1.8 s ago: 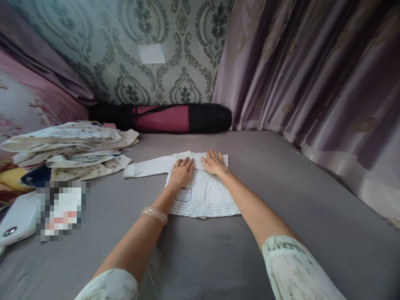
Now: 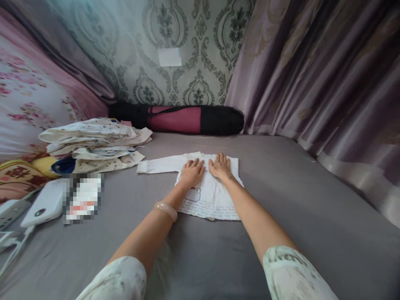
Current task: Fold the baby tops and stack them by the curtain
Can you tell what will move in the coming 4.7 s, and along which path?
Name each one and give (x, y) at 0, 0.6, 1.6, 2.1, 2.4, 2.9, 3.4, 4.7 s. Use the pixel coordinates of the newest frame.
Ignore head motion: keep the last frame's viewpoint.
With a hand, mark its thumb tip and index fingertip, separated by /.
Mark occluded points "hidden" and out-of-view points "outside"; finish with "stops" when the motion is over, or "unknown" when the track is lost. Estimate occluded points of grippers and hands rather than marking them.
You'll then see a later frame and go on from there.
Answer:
left hand: (204, 168)/(204, 161) (164, 160)/(165, 157) (148, 163)/(142, 165) (142, 153)/(140, 151) (145, 146)/(146, 144) (182, 139)/(181, 141) (194, 142)/(199, 145) (200, 161)/(201, 153)
right hand: (211, 159)/(219, 155) (191, 159)/(195, 152) (186, 158)/(185, 158) (177, 163)/(183, 156) (173, 165)/(182, 154) (218, 153)/(208, 155) (224, 153)/(214, 154) (216, 161)/(216, 153)

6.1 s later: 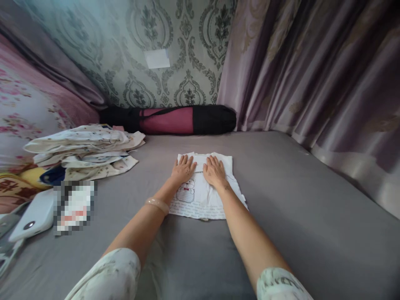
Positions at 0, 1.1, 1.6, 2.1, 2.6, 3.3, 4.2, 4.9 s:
left hand: (195, 164)/(192, 157) (204, 161)/(202, 156) (196, 161)/(194, 155) (199, 172)/(199, 162) (192, 191)/(194, 177) (184, 204)/(187, 187) (170, 197)/(167, 187) (159, 212)/(172, 197)
right hand: (205, 165)/(207, 158) (209, 162)/(208, 156) (212, 161)/(212, 155) (208, 170)/(204, 162) (214, 190)/(211, 177) (220, 206)/(214, 190) (242, 195)/(244, 200) (245, 218)/(235, 204)

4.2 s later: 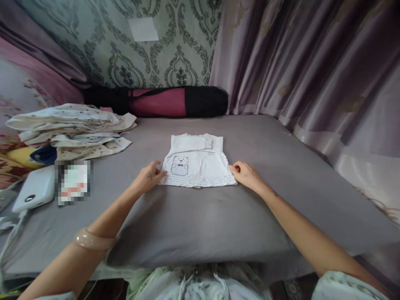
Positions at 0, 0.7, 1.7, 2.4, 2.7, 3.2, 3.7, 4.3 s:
white baby top with bear print: (197, 162) (196, 162) (198, 146) stops
left hand: (166, 171)/(162, 164) (157, 182)/(168, 170) (170, 137)/(174, 137) (173, 135)/(174, 138) (172, 134)/(171, 137) (171, 154)/(169, 156) (171, 152)/(170, 153) (168, 152)/(167, 155)
right hand: (231, 167)/(232, 172) (232, 184)/(224, 175) (223, 140)/(219, 136) (224, 137)/(223, 138) (225, 134)/(225, 138) (225, 154)/(226, 156) (225, 152)/(224, 155) (230, 154)/(229, 155)

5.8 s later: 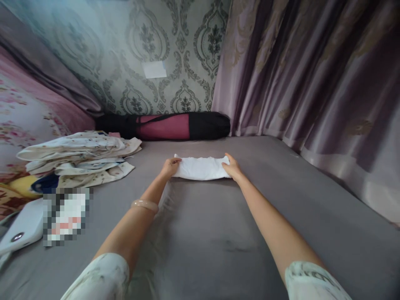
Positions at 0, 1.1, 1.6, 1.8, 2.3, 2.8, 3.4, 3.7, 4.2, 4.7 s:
white baby top with bear print: (201, 168) (204, 193) stops
left hand: (179, 162)/(181, 161) (177, 189)/(176, 183) (200, 195)/(201, 183) (201, 193)/(201, 181) (200, 192)/(198, 181) (196, 192)/(194, 180) (183, 189)/(181, 178) (181, 191)/(179, 180) stops
right hand: (223, 163)/(225, 153) (231, 187)/(231, 181) (203, 196)/(200, 182) (205, 195)/(201, 181) (205, 194)/(203, 180) (208, 193)/(206, 181) (219, 188)/(220, 176) (221, 191)/(222, 179) (202, 197)/(198, 183) (198, 194)/(195, 183)

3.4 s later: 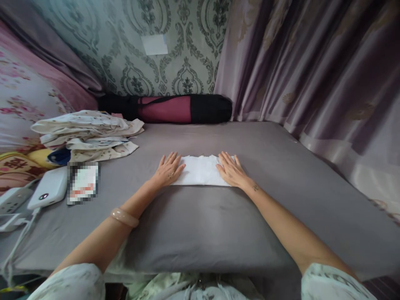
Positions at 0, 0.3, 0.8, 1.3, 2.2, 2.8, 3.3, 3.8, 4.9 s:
left hand: (184, 166)/(182, 157) (182, 167)/(180, 159) (181, 169)/(182, 160) (179, 168)/(181, 159) (171, 165)/(176, 157) (164, 157)/(169, 153) (169, 158)/(171, 153) (197, 170)/(198, 161) (192, 168)/(192, 159)
right hand: (217, 166)/(219, 156) (219, 168)/(221, 159) (201, 172)/(198, 161) (197, 170)/(195, 161) (182, 168)/(184, 158) (166, 170)/(169, 158) (182, 169)/(183, 158) (201, 170)/(199, 160) (211, 167)/(212, 158)

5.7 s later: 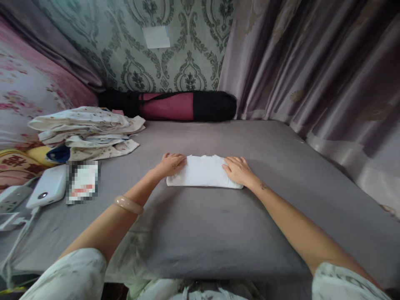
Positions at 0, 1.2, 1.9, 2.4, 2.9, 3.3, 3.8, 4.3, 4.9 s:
white baby top with bear print: (204, 171) (204, 171) (205, 159) (202, 152) (201, 158) stops
left hand: (186, 162)/(188, 160) (184, 160)/(185, 159) (179, 146)/(181, 148) (174, 151)/(181, 150) (169, 168)/(180, 166) (191, 152)/(193, 145) (200, 157)/(199, 149) (199, 153)/(199, 146) (193, 151)/(192, 145)
right hand: (224, 165)/(223, 161) (227, 161)/(224, 159) (231, 151)/(231, 150) (230, 154)/(221, 155) (232, 170)/(220, 168) (211, 152)/(206, 148) (203, 156)/(201, 147) (202, 153)/(200, 146) (206, 152)/(206, 145)

